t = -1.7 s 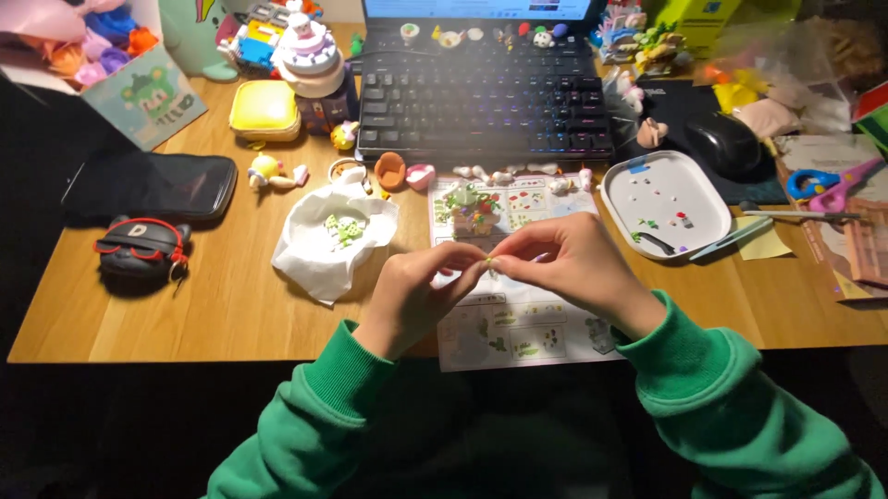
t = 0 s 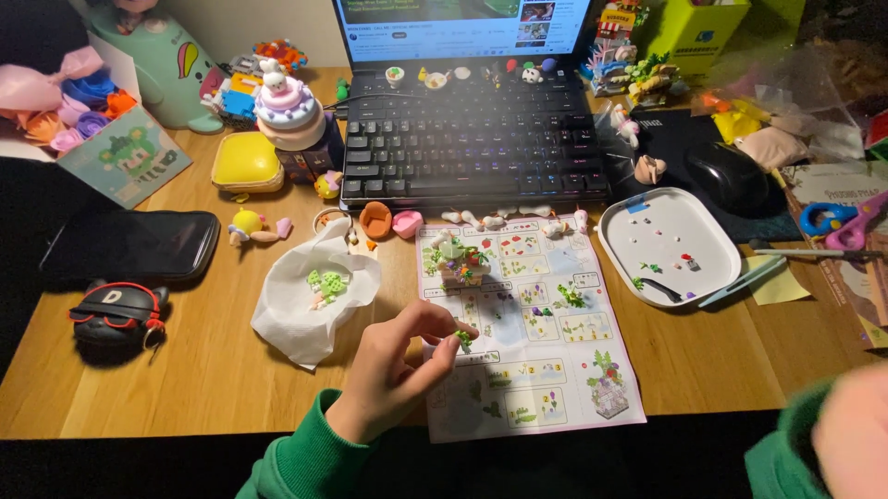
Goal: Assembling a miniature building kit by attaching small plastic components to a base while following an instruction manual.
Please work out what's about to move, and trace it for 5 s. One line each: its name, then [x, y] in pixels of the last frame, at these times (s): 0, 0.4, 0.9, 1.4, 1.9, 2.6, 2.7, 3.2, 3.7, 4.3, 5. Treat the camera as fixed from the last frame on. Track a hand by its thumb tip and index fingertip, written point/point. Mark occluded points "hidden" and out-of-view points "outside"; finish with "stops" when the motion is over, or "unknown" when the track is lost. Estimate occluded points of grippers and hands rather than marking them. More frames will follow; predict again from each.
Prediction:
green leafy brick sprig: [463, 340] [449, 343] [449, 346] [467, 324] [461, 312] [469, 312] [470, 313] [457, 315] stops
left hand: [460, 340]/[452, 335] [441, 339]/[432, 340] [441, 344]/[436, 339] [458, 328]/[454, 322] [455, 319]/[451, 311] [462, 319]/[456, 312] [463, 319]/[457, 314] [448, 315]/[443, 312] [444, 314]/[435, 314] [442, 309]/[433, 308] [448, 313]/[441, 312]

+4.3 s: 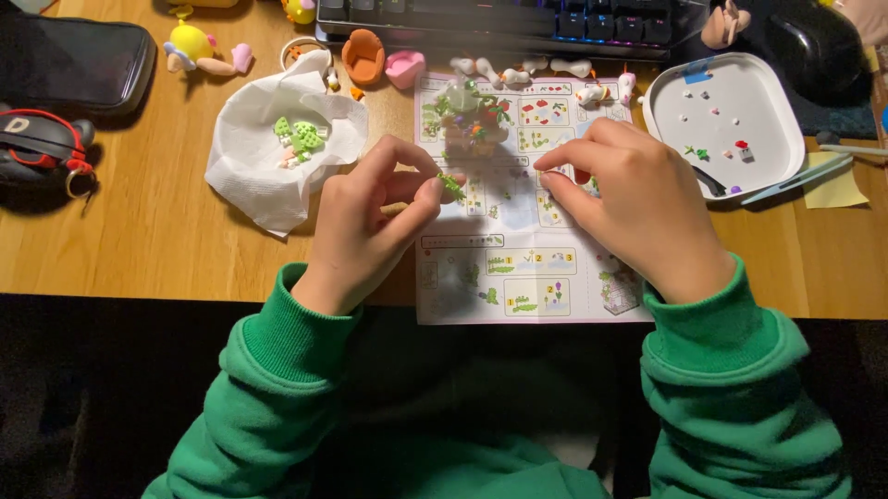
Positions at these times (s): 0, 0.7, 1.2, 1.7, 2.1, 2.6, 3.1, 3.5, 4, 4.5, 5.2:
green leafy brick sprig: [451, 186] [458, 189] [460, 190] [508, 212] [526, 237] [518, 232] [513, 218] stops
left hand: [440, 184]/[427, 182] [447, 188]/[437, 187] [451, 188]/[438, 185] [495, 215]/[494, 205] [511, 237]/[512, 227] [501, 232]/[499, 220] [494, 217]/[497, 212] [494, 214]/[499, 204] [502, 216]/[503, 211] stops
right hand: [549, 179]/[545, 172] [538, 172]/[546, 176] [630, 170]/[636, 196] [567, 224]/[559, 220] [562, 241]/[548, 232] [557, 239]/[547, 226] [550, 218]/[556, 216] [540, 233]/[536, 220] [526, 230]/[529, 192] [524, 223]/[522, 211] [528, 222]/[517, 206]

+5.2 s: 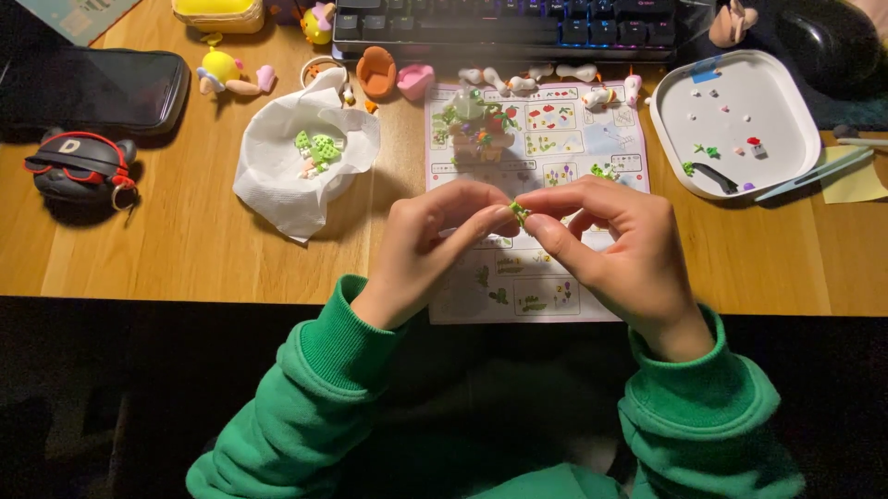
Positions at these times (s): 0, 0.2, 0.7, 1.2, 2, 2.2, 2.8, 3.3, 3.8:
right hand: [532, 220]/[522, 205] [529, 219]/[525, 206] [528, 224]/[532, 215] [562, 207]/[556, 192] [526, 226]/[532, 213] [526, 231]/[531, 215] [516, 226]/[520, 216] [518, 217]/[519, 199] [520, 215]/[521, 201]

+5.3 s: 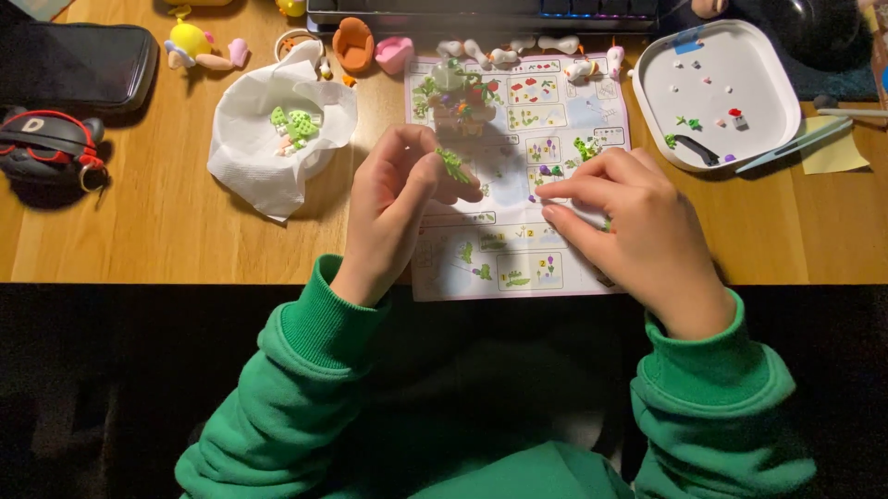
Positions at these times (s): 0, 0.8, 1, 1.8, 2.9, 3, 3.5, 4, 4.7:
green leafy brick sprig: [452, 165] [462, 169] [469, 171] [498, 198] [510, 228] [511, 228] [508, 209] [485, 183] [480, 174]
left hand: [439, 157]/[441, 159] [449, 162]/[447, 164] [457, 166]/[454, 165] [480, 205]/[480, 193] [498, 238]/[499, 228] [499, 241]/[500, 230] [489, 218]/[492, 207] [478, 188]/[473, 182] [468, 177]/[465, 173]
right hand: [551, 212]/[542, 198] [536, 204]/[536, 200] [537, 204]/[537, 199] [527, 200]/[526, 184] [520, 230]/[519, 214] [520, 233]/[519, 216] [526, 213]/[519, 198] [593, 195]/[595, 184] [481, 343]/[477, 328]

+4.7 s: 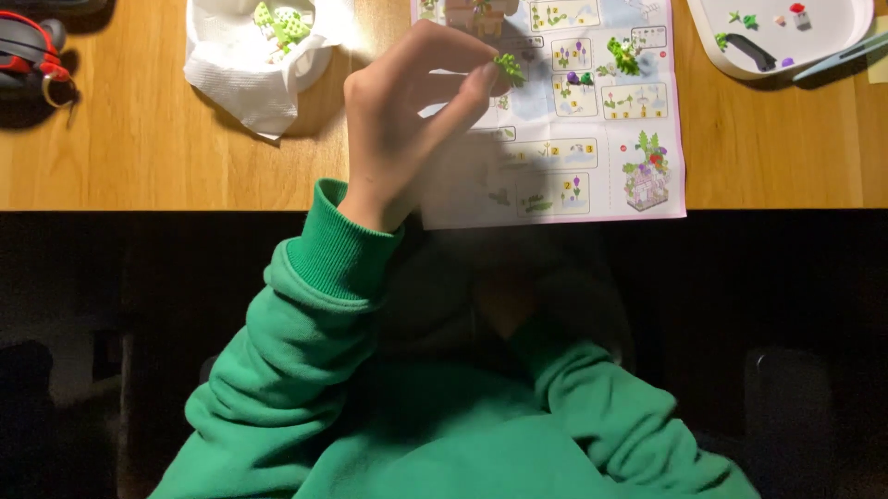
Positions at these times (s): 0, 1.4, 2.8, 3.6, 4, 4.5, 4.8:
green leafy brick sprig: [508, 67] [510, 76] [521, 78] [517, 76] [521, 77] stops
left hand: [493, 72]/[490, 65] [498, 78]/[497, 67] [499, 77]/[502, 67] [495, 84]/[495, 75] [498, 84]/[498, 79] stops
right hand: [493, 285]/[488, 271] [514, 245]/[509, 255] [478, 332]/[486, 337] outside outside outside outside

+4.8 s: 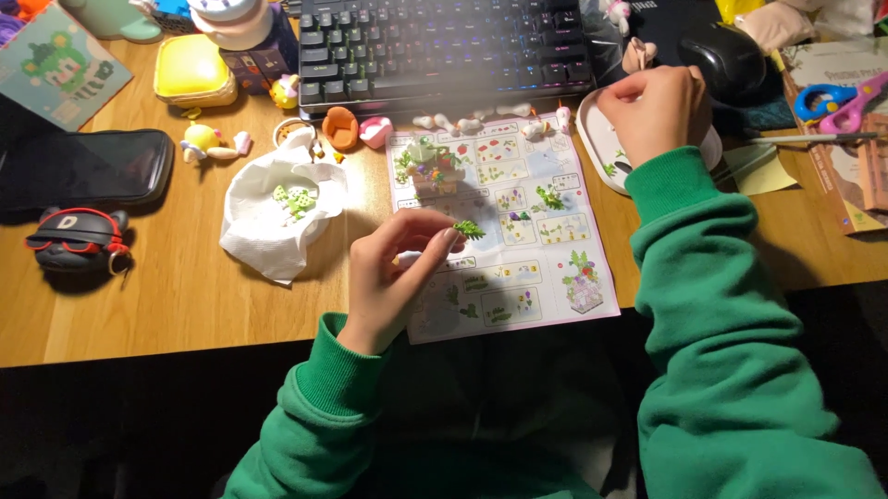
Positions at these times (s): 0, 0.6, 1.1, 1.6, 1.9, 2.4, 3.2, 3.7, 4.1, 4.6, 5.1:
green leafy brick sprig: [469, 229] [470, 230] [482, 248] [464, 242] [457, 247] [459, 233] [479, 241] [478, 252] [473, 253] [476, 249] [462, 234]
left hand: [454, 236]/[455, 232] [454, 234]/[456, 229] [469, 251]/[469, 238] [455, 248]/[449, 244] [443, 245]/[438, 247] [450, 229]/[442, 232] [467, 248]/[465, 238] [465, 261]/[463, 247] [463, 258]/[460, 251] [466, 261]/[462, 249] [458, 250]/[453, 232]
right hand: [610, 92]/[612, 92] [608, 95]/[610, 96] [486, 237]/[487, 228] [499, 230]/[501, 224] [508, 224]/[505, 220] [486, 209]/[482, 220] [496, 240]/[494, 228] [489, 264]/[497, 244] [487, 264]/[490, 245] [488, 259]/[491, 242] [481, 240]/[479, 225]

